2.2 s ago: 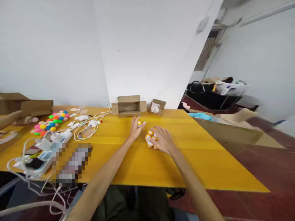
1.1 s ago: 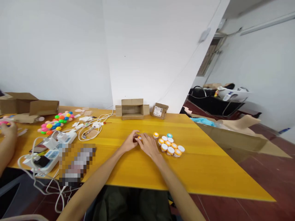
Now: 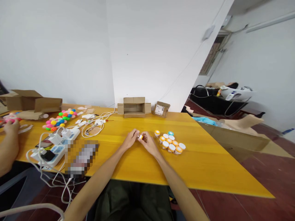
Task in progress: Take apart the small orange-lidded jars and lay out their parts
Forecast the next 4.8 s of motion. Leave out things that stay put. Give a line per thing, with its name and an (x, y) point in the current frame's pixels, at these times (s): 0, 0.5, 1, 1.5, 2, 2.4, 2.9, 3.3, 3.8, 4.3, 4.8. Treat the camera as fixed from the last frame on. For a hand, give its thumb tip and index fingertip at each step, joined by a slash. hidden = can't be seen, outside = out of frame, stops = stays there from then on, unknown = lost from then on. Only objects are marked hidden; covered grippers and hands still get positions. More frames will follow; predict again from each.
left hand: (139, 131)/(138, 136) (141, 133)/(138, 139) (141, 135)/(139, 137) (142, 136)/(140, 135) (143, 138)/(141, 135) stops

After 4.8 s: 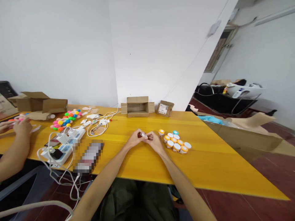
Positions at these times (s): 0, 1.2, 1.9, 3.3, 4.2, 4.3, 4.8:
small clear plastic jar body: (143, 134) (143, 135) (143, 135) (141, 135) (127, 128) stops
left hand: (148, 138)/(144, 136) (148, 139)/(145, 135) (147, 139)/(144, 136) (144, 133)/(139, 134) (130, 128)/(130, 127) (129, 130)/(130, 129) (128, 128)/(126, 125)

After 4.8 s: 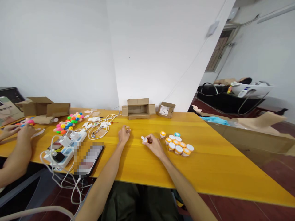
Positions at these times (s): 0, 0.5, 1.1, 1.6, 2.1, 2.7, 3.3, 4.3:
left hand: (129, 130)/(128, 127) (134, 129)/(133, 128) (145, 139)/(145, 139) stops

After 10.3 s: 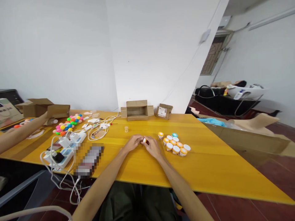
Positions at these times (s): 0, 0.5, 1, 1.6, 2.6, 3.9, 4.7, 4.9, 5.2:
small white jar insert: (142, 141) (139, 135) stops
left hand: (143, 139)/(144, 144) (142, 136)/(141, 136) (142, 136)/(141, 134) (141, 135)/(141, 132) (142, 136)/(142, 133) (142, 136)/(142, 136) stops
right hand: (142, 142)/(139, 140) (144, 141)/(141, 138) (143, 139)/(141, 136) (139, 132)/(140, 138) (141, 132)/(141, 140) (141, 132)/(141, 140) stops

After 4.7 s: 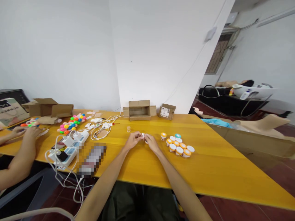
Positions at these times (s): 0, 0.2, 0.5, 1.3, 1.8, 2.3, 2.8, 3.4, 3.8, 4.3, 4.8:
left hand: (145, 138)/(143, 138) (145, 138)/(143, 138) (145, 138)/(143, 138) (145, 139)/(143, 138) (145, 139)/(142, 138) (144, 137)/(142, 138) (141, 134)/(141, 135) (135, 137)/(136, 137) (143, 133)/(142, 139) (145, 135)/(143, 135) (145, 137)/(145, 135)
right hand: (143, 133)/(143, 141) (143, 134)/(143, 141) (142, 134)/(144, 141) (141, 134)/(143, 141) (142, 135)/(143, 141) (142, 135)/(144, 142) (141, 134)/(143, 142) (142, 133)/(142, 140) (144, 132)/(141, 136) (142, 134)/(140, 134) (144, 133)/(143, 138)

